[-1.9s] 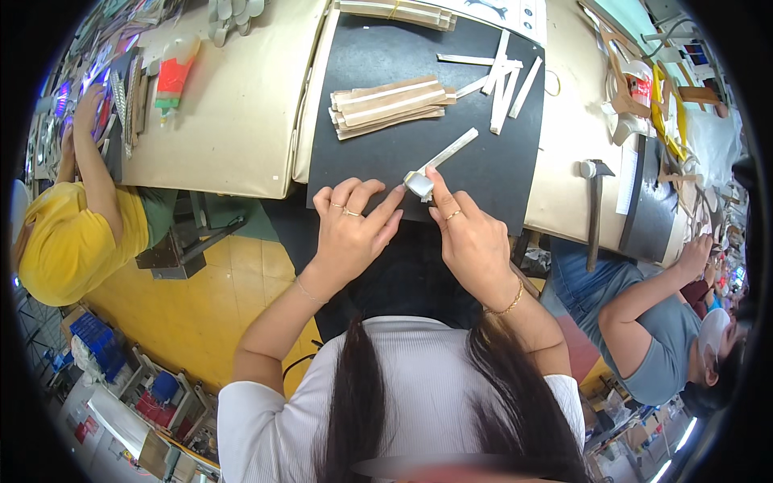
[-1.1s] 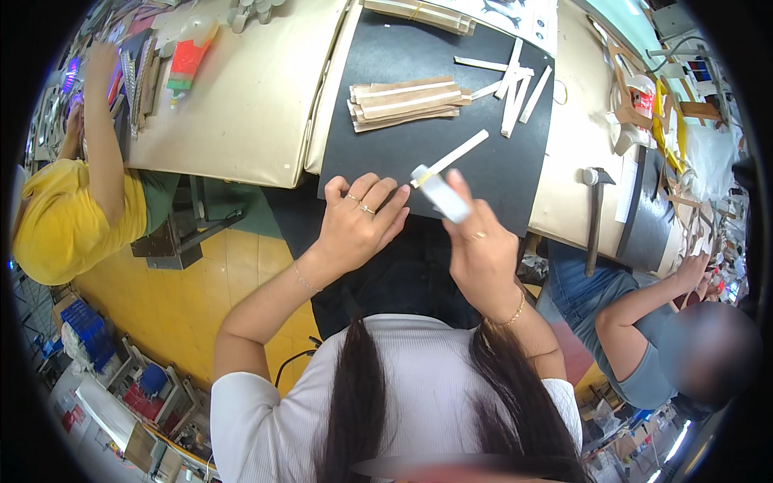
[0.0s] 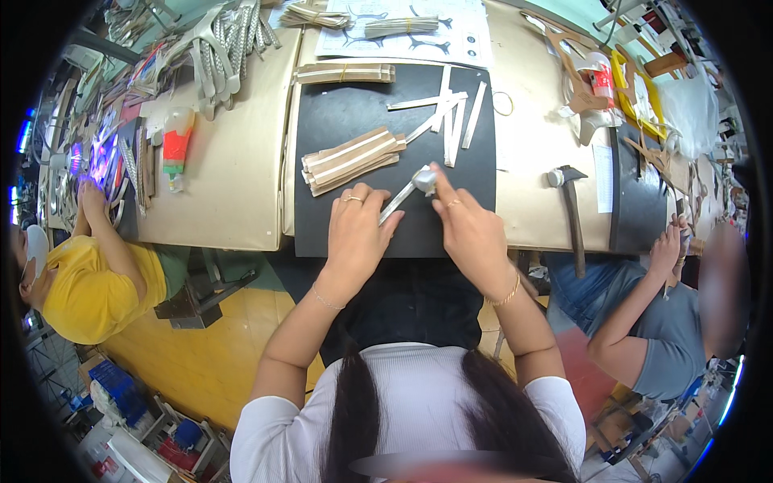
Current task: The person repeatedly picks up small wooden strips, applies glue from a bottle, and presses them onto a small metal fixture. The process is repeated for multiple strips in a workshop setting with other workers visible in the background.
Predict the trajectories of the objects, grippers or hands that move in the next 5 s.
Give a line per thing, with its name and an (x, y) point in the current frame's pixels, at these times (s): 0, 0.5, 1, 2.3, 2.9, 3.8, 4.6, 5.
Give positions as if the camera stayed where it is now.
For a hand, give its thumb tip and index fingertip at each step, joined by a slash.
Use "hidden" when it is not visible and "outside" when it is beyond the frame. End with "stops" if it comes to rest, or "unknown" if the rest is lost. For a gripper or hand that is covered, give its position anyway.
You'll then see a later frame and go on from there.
small metal hammer: (426, 181) (438, 182) (471, 197) (383, 172) (432, 170) (440, 205) (434, 203) (445, 214)
thin cream and tan strip: (402, 196) (403, 185) (443, 129) stops
thin cream and tan strip: hidden hidden hidden (349, 166) (387, 225) (396, 217) (395, 222) (392, 225)
left hand: (397, 215)/(387, 197) (388, 213)/(383, 206) (374, 140)/(367, 126) (361, 204)/(361, 199) (405, 229)/(406, 219) (404, 226)/(416, 205) (416, 229)/(415, 211) (415, 215)/(413, 209)
right hand: (440, 203)/(436, 159) (444, 209)/(442, 166) (473, 218)/(476, 184) (396, 192)/(392, 154) (436, 197)/(436, 154) (449, 229)/(449, 188) (442, 225)/(441, 185) (450, 236)/(452, 194)

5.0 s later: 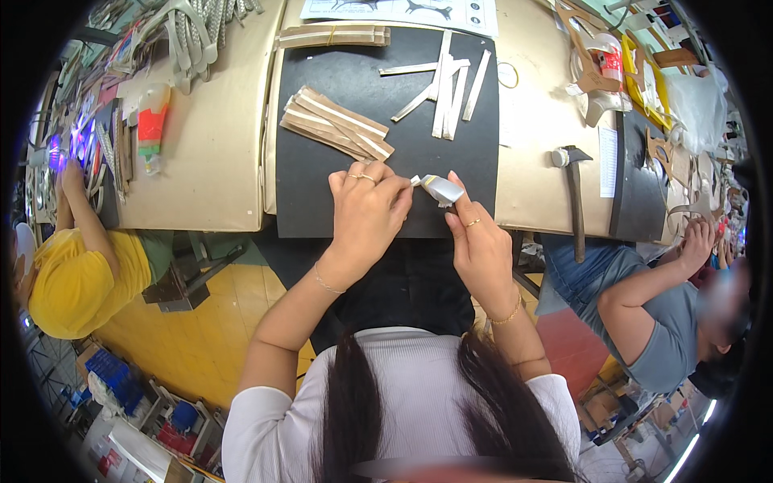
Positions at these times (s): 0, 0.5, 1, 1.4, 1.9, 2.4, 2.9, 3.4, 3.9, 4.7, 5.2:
small metal hammer: (442, 191) (438, 187) (433, 187) (455, 187) (428, 181) (440, 181) (419, 188) (423, 185) (431, 193) (413, 204) (416, 188)
left hand: (408, 191)/(406, 184) (408, 189)/(405, 185) (409, 192)/(406, 188) (409, 188)/(406, 188) (407, 195)/(404, 188) (402, 195)/(398, 192) (402, 201)/(397, 194) (394, 202)/(391, 197) (395, 203)/(390, 198) (386, 208)/(382, 207) (391, 203)/(386, 204)
right hand: (446, 215)/(451, 170) (444, 212)/(447, 168) (443, 212)/(443, 169) (448, 211)/(453, 163) (438, 205)/(435, 161) (440, 209)/(441, 163) (432, 213)/(427, 168) (433, 210)/(430, 166) (426, 216)/(427, 167) (419, 223)/(416, 175) (427, 217)/(423, 169)

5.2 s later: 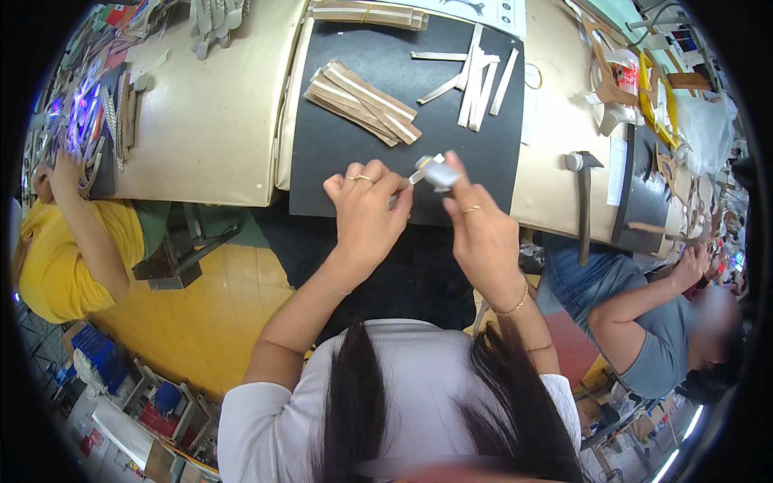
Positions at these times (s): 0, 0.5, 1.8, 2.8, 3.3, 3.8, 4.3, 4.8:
small metal hammer: (438, 175) (455, 154) (443, 173) (427, 177) (432, 170) (442, 165) stops
thin cream and tan strip: (405, 188) (413, 175) (417, 172) (422, 162) (433, 156) stops
right hand: (446, 205)/(449, 157) (463, 183)/(467, 142) (444, 202)/(447, 158) (437, 201)/(437, 159) (444, 195)/(442, 155) (451, 191)/(453, 152) (455, 190)/(459, 149) (448, 196)/(452, 153)

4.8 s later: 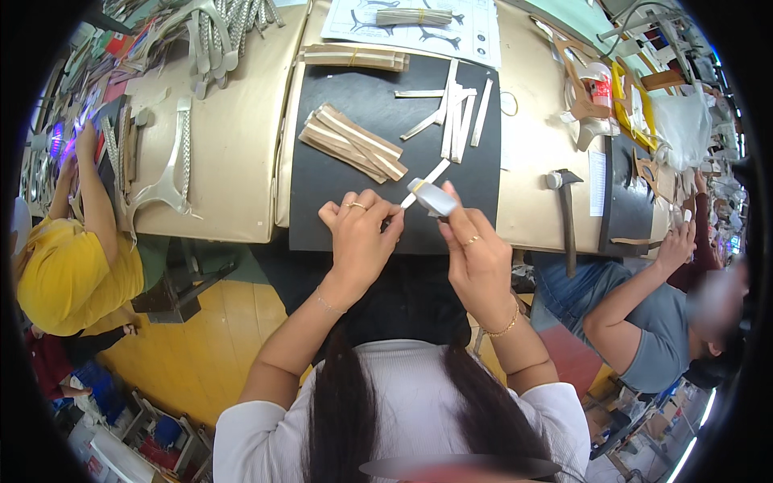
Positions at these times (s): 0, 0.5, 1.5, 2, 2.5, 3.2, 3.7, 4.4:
small metal hammer: (432, 199) (434, 206) (406, 217) (407, 220) (394, 226) (413, 211) (466, 197) (449, 220)
thin cream and tan strip: (420, 188) (421, 190) (420, 190) (420, 189) (421, 190) (417, 191) (414, 190) (473, 120)
left hand: (398, 215)/(394, 215) (393, 218)/(390, 217) (387, 231)/(384, 224) (387, 241)/(387, 225) (381, 242)/(378, 229) (396, 226)/(387, 211) (383, 220)/(383, 217) (353, 165)/(360, 141)
right hand: (435, 226)/(436, 185) (434, 230)/(434, 190) (420, 240)/(411, 202) (420, 243)/(414, 203) (415, 248)/(403, 207) (429, 234)/(423, 193) (465, 222)/(474, 181) (453, 243)/(464, 204)

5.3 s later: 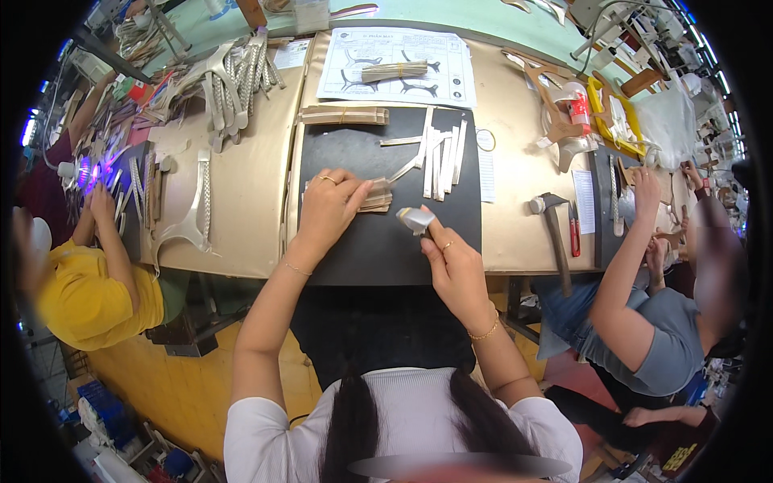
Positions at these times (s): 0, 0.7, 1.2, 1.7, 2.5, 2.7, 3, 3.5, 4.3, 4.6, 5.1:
small metal hammer: (415, 221) (388, 201) (385, 203) (437, 227) (428, 240) (429, 237) (423, 230) (424, 224) (432, 242) stops
thin cream and tan strip: hidden (353, 188) (226, 172) (375, 248) (380, 252) stops
left hand: (365, 189)/(363, 182) (365, 193)/(362, 187) (215, 165)/(224, 164) (399, 254)/(399, 241) (401, 248)/(409, 237) (400, 248)/(409, 239) (399, 250)/(409, 237) (403, 250)/(408, 238) (410, 244)/(405, 239) stops
right hand: (425, 243)/(424, 207) (397, 222)/(396, 189) (394, 223)/(392, 190) (441, 249)/(442, 214) (435, 259)/(433, 227) (437, 257)/(436, 225) (432, 251)/(431, 216) (432, 247)/(431, 210) (438, 263)/(439, 227) stops

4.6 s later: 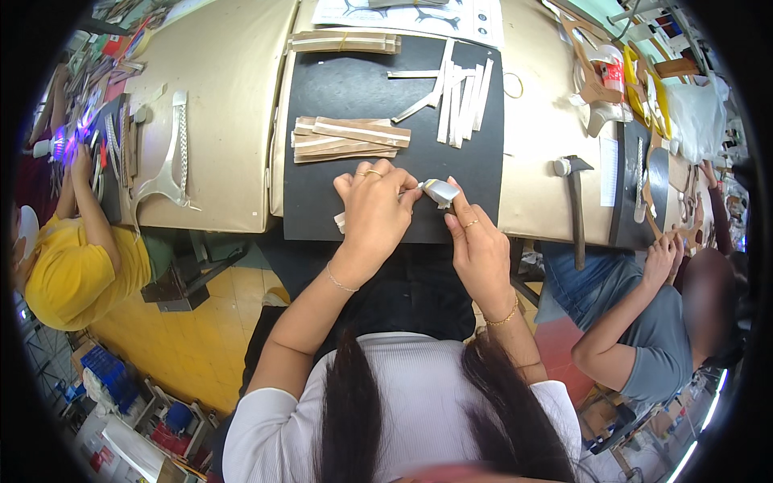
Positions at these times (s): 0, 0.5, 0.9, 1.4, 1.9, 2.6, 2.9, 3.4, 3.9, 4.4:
small metal hammer: (441, 192) (439, 192) (440, 191) (437, 187) (433, 188) (428, 189) (425, 191) (426, 191) (434, 179) (420, 195)
left hand: (416, 192)/(411, 189) (416, 192)/(410, 189) (411, 196)/(407, 193) (412, 195)/(406, 197) (408, 203)/(406, 193) (407, 200)/(402, 200) (407, 203)/(403, 198) (400, 203)/(395, 202) (399, 204)/(394, 205) (392, 211)/(390, 205)
right hand: (448, 218)/(451, 177) (447, 217)/(450, 177) (447, 217)/(450, 177) (447, 215)/(449, 171) (441, 212)/(443, 172) (440, 213)/(442, 169) (435, 218)/(435, 176) (435, 216)/(435, 175) (440, 209)/(445, 162) (430, 219)/(427, 177)

